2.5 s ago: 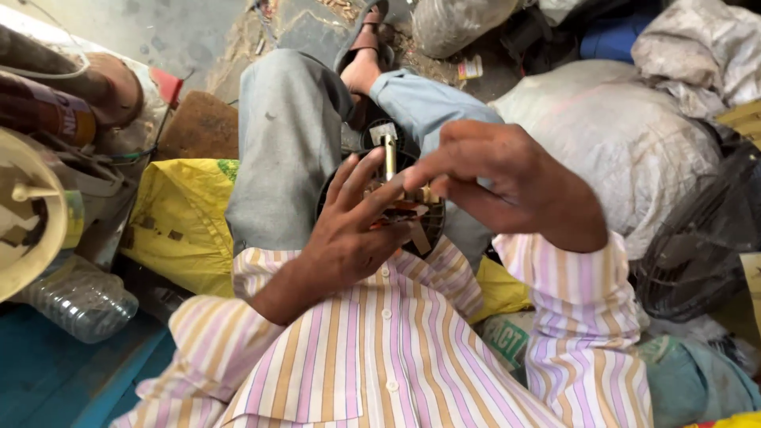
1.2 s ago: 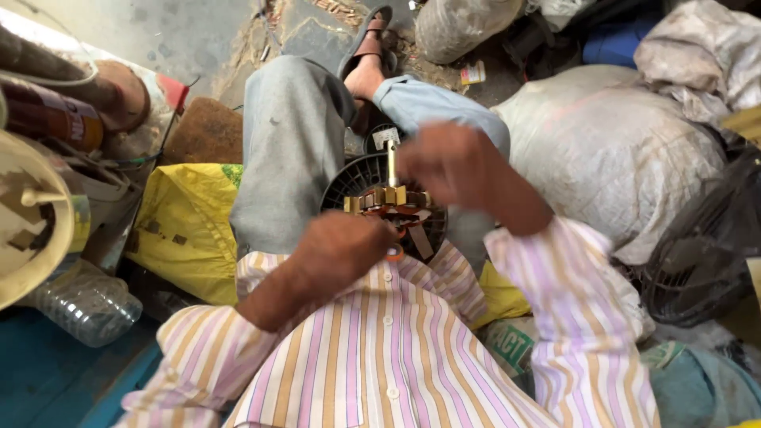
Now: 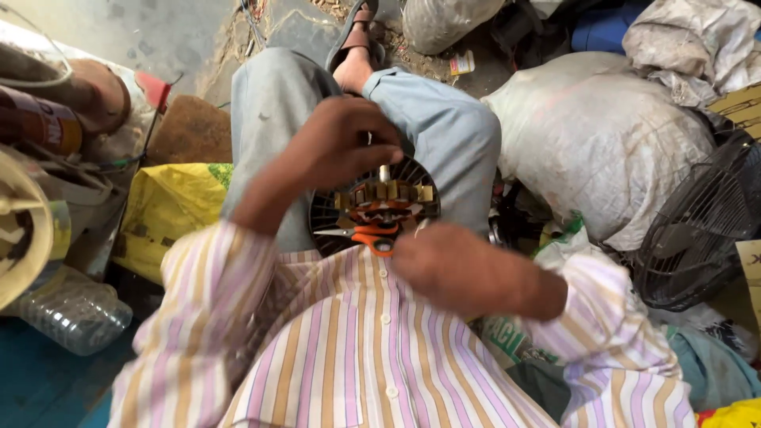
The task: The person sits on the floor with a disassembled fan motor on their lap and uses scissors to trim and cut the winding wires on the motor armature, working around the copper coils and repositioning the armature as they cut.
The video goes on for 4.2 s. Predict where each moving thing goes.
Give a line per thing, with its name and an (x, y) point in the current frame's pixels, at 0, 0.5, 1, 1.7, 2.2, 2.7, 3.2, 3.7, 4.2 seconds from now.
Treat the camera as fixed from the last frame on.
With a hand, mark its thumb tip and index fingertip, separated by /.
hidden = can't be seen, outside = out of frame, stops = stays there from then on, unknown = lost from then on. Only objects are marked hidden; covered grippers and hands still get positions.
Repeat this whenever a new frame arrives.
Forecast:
thin copper winding wire: (397, 202) (419, 168) (392, 167) (407, 152) (389, 205) (389, 217) (413, 184) (394, 162) (393, 208)
left hand: (390, 176)/(390, 168) (408, 169)/(398, 157) (387, 199)/(376, 196) (399, 179)/(381, 175) (386, 250)/(383, 248) (389, 203)/(388, 198) (406, 168)/(396, 159) (402, 196)/(389, 186) (392, 252)/(384, 246)
right hand: (413, 271)/(414, 268) (439, 160)/(437, 160) (400, 150)/(401, 145) (415, 131)/(420, 126) (400, 180)/(397, 178) (404, 266)/(407, 268) (434, 186)/(437, 184) (403, 141)/(407, 136) (403, 194)/(402, 195)

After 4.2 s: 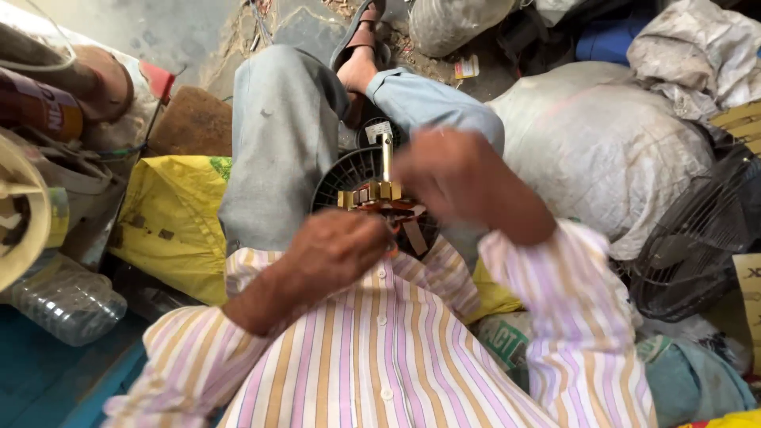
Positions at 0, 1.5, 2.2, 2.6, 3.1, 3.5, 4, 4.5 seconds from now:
thin copper winding wire: (394, 196) (394, 161) (394, 153) (394, 219) (400, 181) (403, 192) (407, 164) (418, 137)
left hand: (392, 242)/(384, 235) (395, 207)/(383, 201) (391, 186)/(376, 184) (387, 195)/(389, 189) (383, 161)/(384, 155) (361, 199)/(362, 195) (397, 230)/(397, 214) (399, 220)/(394, 212)
right hand: (405, 181)/(404, 182) (399, 142)/(401, 137) (408, 128)/(412, 121) (405, 253)/(409, 252) (430, 215)/(428, 202) (453, 210)/(450, 201) (423, 128)/(436, 117) (443, 80)/(459, 69)

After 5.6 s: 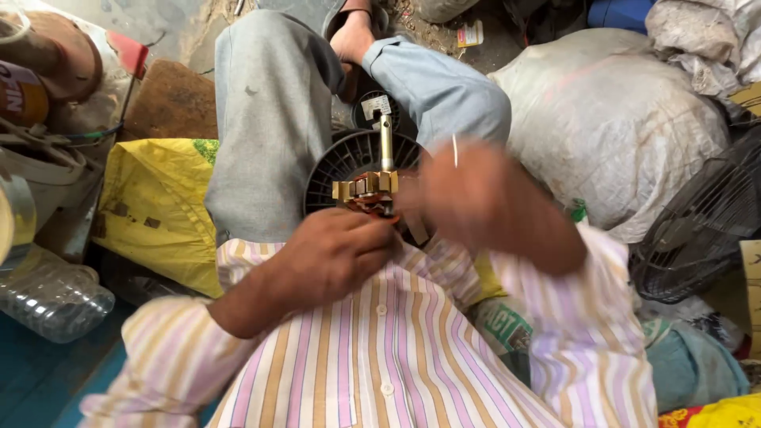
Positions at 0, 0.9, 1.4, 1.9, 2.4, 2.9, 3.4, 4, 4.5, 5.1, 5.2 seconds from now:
thin copper winding wire: (396, 208) (400, 130) (387, 188) (392, 203) (417, 151) (394, 147) (390, 186) (396, 208) (390, 201) (391, 196) (395, 212)
left hand: (392, 249)/(383, 254) (399, 162)/(377, 157) (386, 235)/(374, 229) (404, 170)/(400, 158) (410, 155)/(394, 141) (390, 167)/(369, 167) (388, 238)/(383, 233) (390, 234)/(376, 232) (394, 168)/(396, 154) (387, 152)/(385, 145) (396, 178)/(389, 172)
right hand: (410, 196)/(409, 198) (410, 104)/(412, 99) (402, 166)/(402, 167) (415, 263)/(412, 263) (446, 147)/(446, 142) (409, 119)/(410, 112) (400, 161)/(401, 164) (406, 194)/(406, 198) (414, 264)/(421, 261) (417, 258)/(413, 253) (413, 263)/(421, 264)

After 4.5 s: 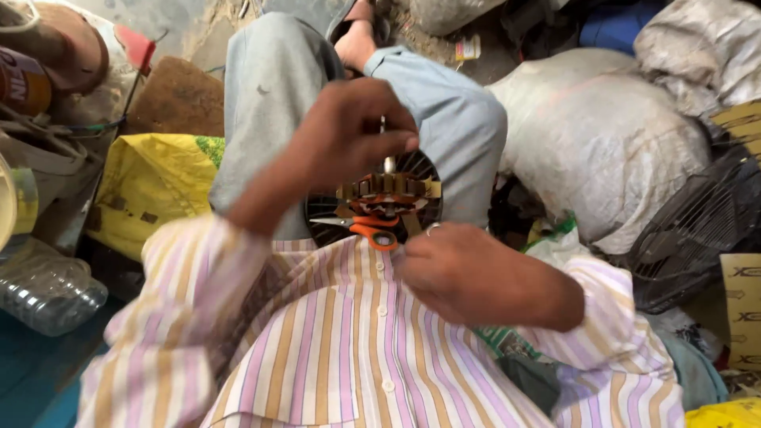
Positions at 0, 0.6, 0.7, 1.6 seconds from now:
thin copper winding wire: (401, 202) (401, 198) (405, 213) (400, 156)
left hand: (406, 171)/(408, 158) (400, 156)/(398, 149) (409, 180)/(402, 174) (401, 198)/(390, 192)
right hand: (421, 264)/(427, 262) (423, 259)/(421, 254) (420, 263)/(428, 264) (409, 127)/(410, 123)

